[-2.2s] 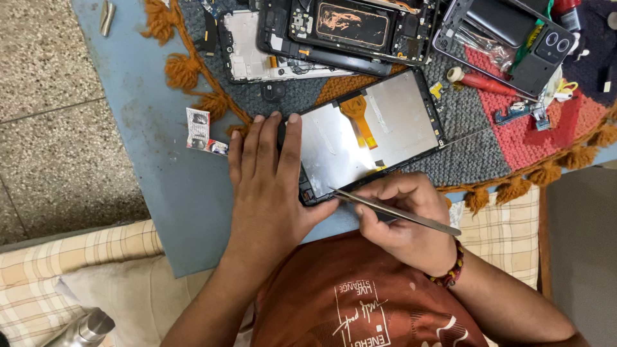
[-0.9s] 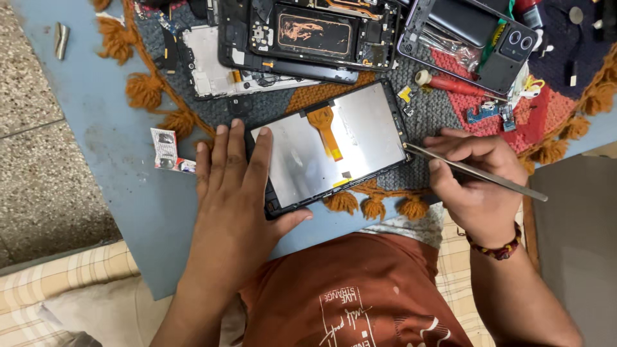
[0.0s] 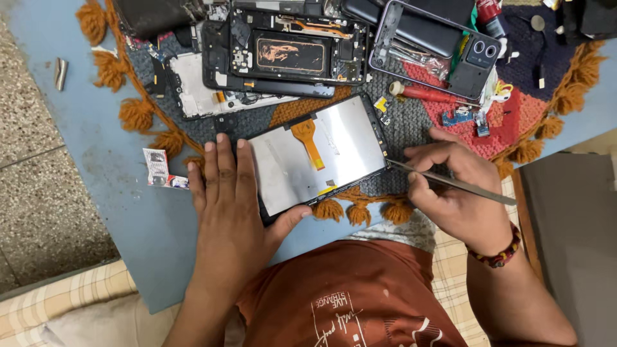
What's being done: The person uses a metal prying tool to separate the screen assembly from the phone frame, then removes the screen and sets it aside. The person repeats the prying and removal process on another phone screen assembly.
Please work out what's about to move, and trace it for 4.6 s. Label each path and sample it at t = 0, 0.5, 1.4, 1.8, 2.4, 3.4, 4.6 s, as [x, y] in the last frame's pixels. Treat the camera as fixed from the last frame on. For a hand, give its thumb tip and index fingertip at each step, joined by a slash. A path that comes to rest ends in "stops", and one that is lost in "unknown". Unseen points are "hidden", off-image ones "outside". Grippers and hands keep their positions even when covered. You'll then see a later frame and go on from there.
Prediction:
long metal tweezers: [451, 182] [447, 192] [448, 193] [448, 193] [446, 194] [452, 200] [414, 179]
left hand: [308, 211]/[237, 145] [309, 210]/[236, 146] [308, 213]/[238, 146] [308, 214]/[239, 147] [308, 214]/[242, 147] [308, 218]/[250, 150] [311, 212]/[248, 147]
right hand: [409, 174]/[423, 167] [398, 177]/[411, 172] [397, 177]/[409, 171] [396, 177]/[408, 170] [394, 177]/[407, 171] [407, 188]/[435, 177] [379, 192]/[389, 178]

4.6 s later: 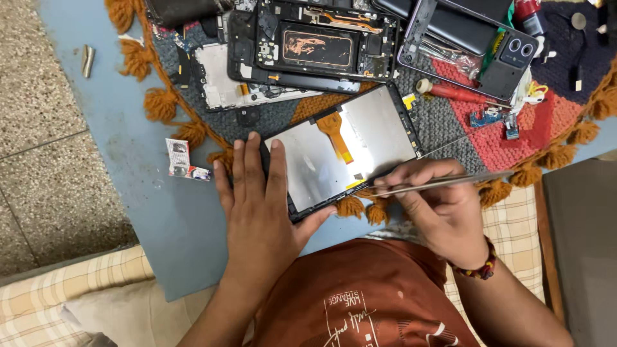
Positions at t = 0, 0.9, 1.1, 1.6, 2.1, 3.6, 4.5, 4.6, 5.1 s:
black tablet screen assembly with orange flex cable: [341, 150] [341, 150] [342, 150] [343, 150] [342, 149] [340, 149] [339, 153] [334, 152] [348, 184]
long metal tweezers: [442, 183] [434, 182] [433, 183] [441, 183] [434, 192] [413, 241] [447, 221] [451, 220] [444, 216]
left hand: [332, 211]/[273, 142] [333, 210]/[272, 141] [333, 210]/[273, 141] [333, 210]/[274, 142] [334, 211]/[275, 143] [353, 257]/[346, 235] [323, 213]/[283, 147] [322, 210]/[277, 139] [330, 258]/[295, 183]
right hand: [403, 194]/[415, 181] [400, 186]/[413, 176] [399, 188]/[412, 178] [404, 188]/[422, 178] [406, 192]/[430, 187] [388, 249]/[406, 241] [430, 209]/[420, 208] [434, 208]/[422, 208] [412, 217]/[427, 210]

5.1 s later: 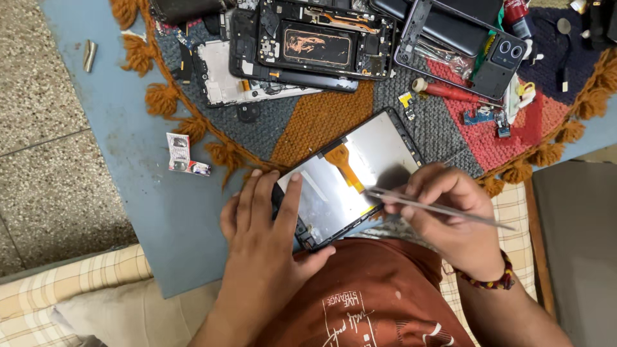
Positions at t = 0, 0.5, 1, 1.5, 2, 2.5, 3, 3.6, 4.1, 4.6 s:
black tablet screen assembly with orange flex cable: [347, 178] [345, 173] [342, 153] [339, 151] [345, 159] [347, 166] [346, 165] [346, 179] [359, 187] [355, 185]
long metal tweezers: [440, 209] [471, 163] [485, 140] [477, 99] [494, 112] [506, 134] [469, 133] [463, 100] [451, 119] [456, 145]
left hand: [329, 252]/[296, 177] [314, 247]/[292, 164] [315, 221]/[271, 126] [335, 213]/[311, 118] [330, 215]/[320, 144] [329, 216]/[325, 164] [328, 218]/[320, 170] [260, 196]/[224, 147] [328, 250]/[326, 212] [328, 245]/[326, 213]
right hand: [409, 211]/[423, 203] [456, 159]/[458, 147] [454, 140]/[471, 128] [439, 105]/[455, 93] [443, 113]/[470, 106] [453, 125]/[483, 123] [426, 123]/[444, 118] [421, 111]/[439, 97] [414, 117]/[430, 116] [417, 130]/[436, 125]

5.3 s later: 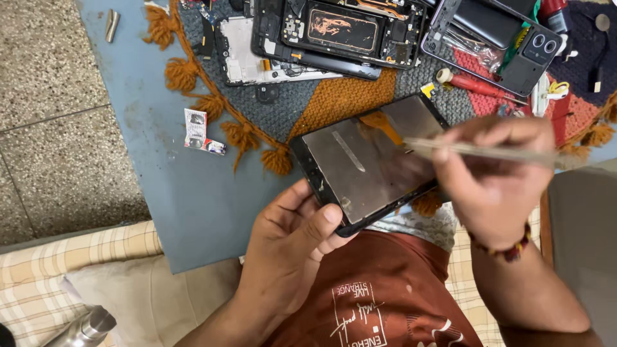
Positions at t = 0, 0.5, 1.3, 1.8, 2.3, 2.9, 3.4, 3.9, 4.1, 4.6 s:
black tablet screen assembly with orange flex cable: [376, 162] [379, 159] [382, 155] [382, 148] [374, 141] [370, 141] [358, 134] [378, 130] [379, 129] [337, 150]
long metal tweezers: [480, 151] [467, 240] [451, 253] [418, 288] [395, 288] [421, 285] [466, 215] [434, 191] [446, 177] [495, 118]
left hand: [329, 211]/[335, 180] [320, 203]/[335, 180] [329, 214]/[340, 180] [334, 215]/[340, 187] [327, 220]/[323, 197] [336, 229]/[324, 205] [343, 230]/[321, 191] [356, 234]/[337, 187] [349, 241]/[339, 195] [308, 192]/[298, 169]
right hand: [441, 145]/[484, 135] [401, 239]/[439, 222] [387, 247]/[410, 235] [364, 263]/[380, 271] [359, 268]/[365, 265] [368, 262]/[380, 261] [454, 209]/[422, 226] [414, 183]/[403, 202] [422, 173]/[420, 200] [444, 133]/[427, 152]

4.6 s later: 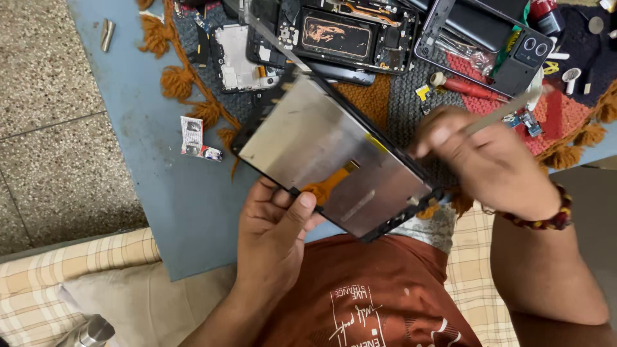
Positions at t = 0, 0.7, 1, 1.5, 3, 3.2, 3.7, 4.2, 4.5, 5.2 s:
black tablet screen assembly with orange flex cable: [333, 154] [354, 122] [355, 128] [366, 124] [359, 189] [359, 189] [360, 157] [366, 132] [365, 154] [362, 146]
long metal tweezers: [487, 120] [490, 109] [501, 119] [519, 78] [577, 187] [570, 195] [520, 157] [472, 119] stops
left hand: [305, 196]/[294, 173] [285, 171]/[251, 144] [352, 155]/[363, 116] [353, 144]/[368, 113] [370, 239]/[374, 222] [372, 236]/[372, 223] [371, 193]/[378, 164] [379, 141]/[380, 117] [380, 179]/[387, 154] [374, 166]/[383, 136]
right hand: [437, 135]/[421, 154] [447, 118]/[444, 104] [441, 127]/[438, 104] [521, 119]/[554, 62] [534, 183]/[550, 187] [519, 192]/[533, 187] [495, 132]/[492, 167] [458, 150]/[516, 144] [442, 168]/[497, 181] [440, 150]/[490, 160]

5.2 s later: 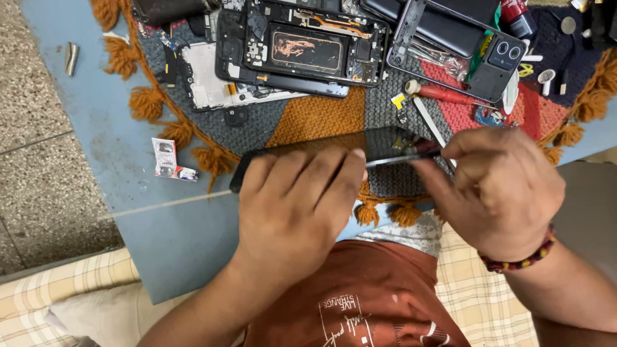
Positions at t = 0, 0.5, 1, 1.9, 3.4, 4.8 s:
black tablet screen assembly with orange flex cable: [337, 160] [335, 154] [343, 166] [355, 171] [315, 198] [340, 271]
black phone frame with copper patch: [315, 45] [315, 45] [315, 45] [316, 91] [324, 107] [324, 107]
left hand: [349, 182]/[356, 152] [352, 171]/[356, 140] [357, 202]/[360, 177] [313, 290]/[309, 291] [303, 199]/[302, 172] [340, 281]/[351, 222]
right hand: [419, 159]/[467, 170] [418, 154]/[447, 150] [411, 176]/[453, 191] [436, 163]/[442, 159] [402, 323]/[412, 294] [406, 245]/[422, 235]

